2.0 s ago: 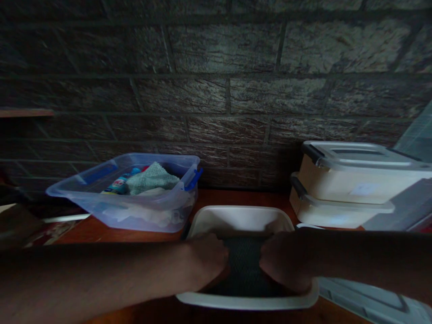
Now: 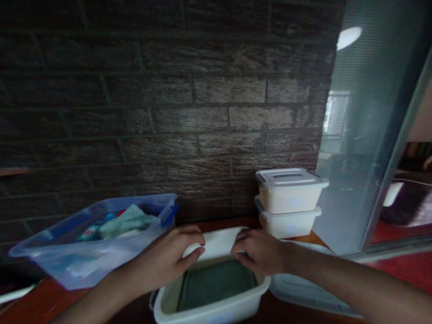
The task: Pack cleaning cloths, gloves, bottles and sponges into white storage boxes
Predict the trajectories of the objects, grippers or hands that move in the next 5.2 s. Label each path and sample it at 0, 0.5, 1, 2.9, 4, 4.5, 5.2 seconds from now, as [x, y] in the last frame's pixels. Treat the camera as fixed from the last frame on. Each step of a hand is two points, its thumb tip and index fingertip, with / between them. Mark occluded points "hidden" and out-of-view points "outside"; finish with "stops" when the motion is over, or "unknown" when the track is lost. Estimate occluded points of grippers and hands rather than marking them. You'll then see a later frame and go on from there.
white glove: hidden hidden hidden hidden [137, 224] [196, 208] [237, 199]
left hand: [204, 245]/[205, 253] [208, 258]/[211, 257] [158, 234]/[166, 235] [117, 227]/[116, 222] [139, 216]/[138, 216] [185, 178]/[190, 174] [191, 186]/[195, 194]
right hand: [243, 257]/[244, 262] [248, 248]/[240, 249] [203, 230]/[197, 231] [143, 228]/[146, 224] [142, 210]/[145, 203] [187, 189]/[192, 192] [241, 171]/[239, 184]

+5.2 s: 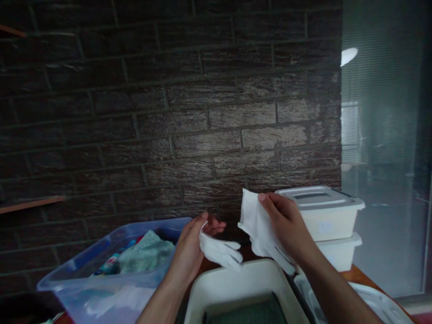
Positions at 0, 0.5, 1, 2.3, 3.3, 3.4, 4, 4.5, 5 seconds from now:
white glove: [260, 229] [244, 250] [220, 240] [230, 276] [252, 250] [250, 250] [241, 238] [241, 233] [245, 234]
white glove: [219, 250] [213, 286] [198, 273] [202, 301] [208, 302] [210, 300] [216, 288] [219, 291] [217, 300]
left hand: [209, 214]/[213, 222] [228, 229]/[228, 238] [207, 217]/[210, 226] [234, 240]/[230, 257] [245, 247]/[245, 248] [243, 244]/[244, 251] [229, 230]/[229, 243] [241, 238]/[244, 234] [248, 247]/[243, 246]
right hand: [261, 197]/[259, 211] [247, 218]/[247, 232] [246, 242]/[243, 245] [236, 238]/[234, 244] [250, 214]/[251, 228] [253, 212]/[254, 226] [248, 215]/[247, 229] [242, 237]/[235, 237] [244, 222]/[244, 231]

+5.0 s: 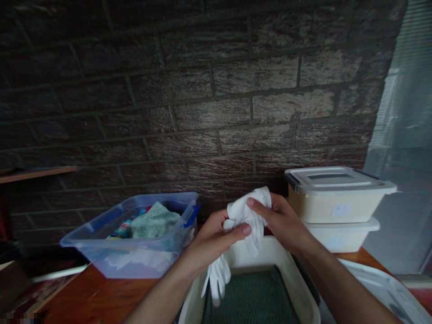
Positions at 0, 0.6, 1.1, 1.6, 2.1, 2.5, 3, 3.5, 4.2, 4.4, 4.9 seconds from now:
white glove: [250, 212] [265, 189] [243, 233] [279, 227] [262, 254] [274, 246] [273, 232] [264, 245] [266, 243] [253, 257] [272, 249]
white glove: [217, 274] [205, 264] [208, 273] [222, 243] [235, 258] [233, 236] [235, 222] [228, 240] [234, 238] [228, 232] [241, 221]
left hand: [253, 226]/[247, 224] [240, 217]/[237, 210] [235, 222]/[236, 220] [218, 221]/[228, 195] [239, 239]/[244, 204] [234, 211]/[240, 211] [224, 202]/[228, 205] [229, 206]/[236, 214] [223, 204]/[232, 212] [225, 203]/[236, 205] [228, 205]/[232, 218]
right hand: [250, 200]/[249, 209] [261, 203]/[258, 199] [248, 210]/[247, 197] [264, 196]/[261, 201] [239, 225]/[236, 230] [247, 214]/[251, 225] [256, 199]/[251, 207] [242, 212]/[243, 223] [248, 202]/[247, 213] [234, 225]/[231, 222] [252, 196]/[248, 197]

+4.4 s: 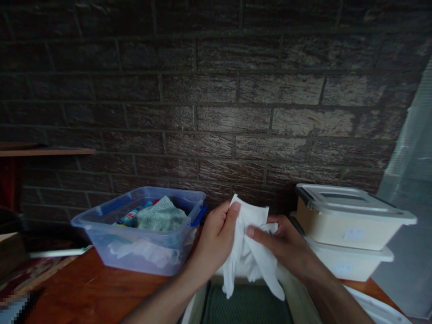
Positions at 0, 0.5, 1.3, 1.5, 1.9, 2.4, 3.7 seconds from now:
white glove: [267, 265] [286, 261] [274, 265] [271, 275] [284, 276] hidden [284, 249]
white glove: [243, 236] [255, 227] [254, 213] [254, 222] [259, 224] [269, 222] [235, 216]
left hand: [243, 206]/[251, 210] [245, 209]/[246, 223] [256, 217]/[257, 225] [251, 216]/[253, 221] [253, 218]/[253, 231] [251, 214]/[253, 253] [232, 196]/[232, 195]
right hand: [251, 230]/[245, 227] [270, 204]/[263, 204] [261, 213]/[260, 206] [251, 236]/[246, 226] [261, 231]/[260, 224] unknown

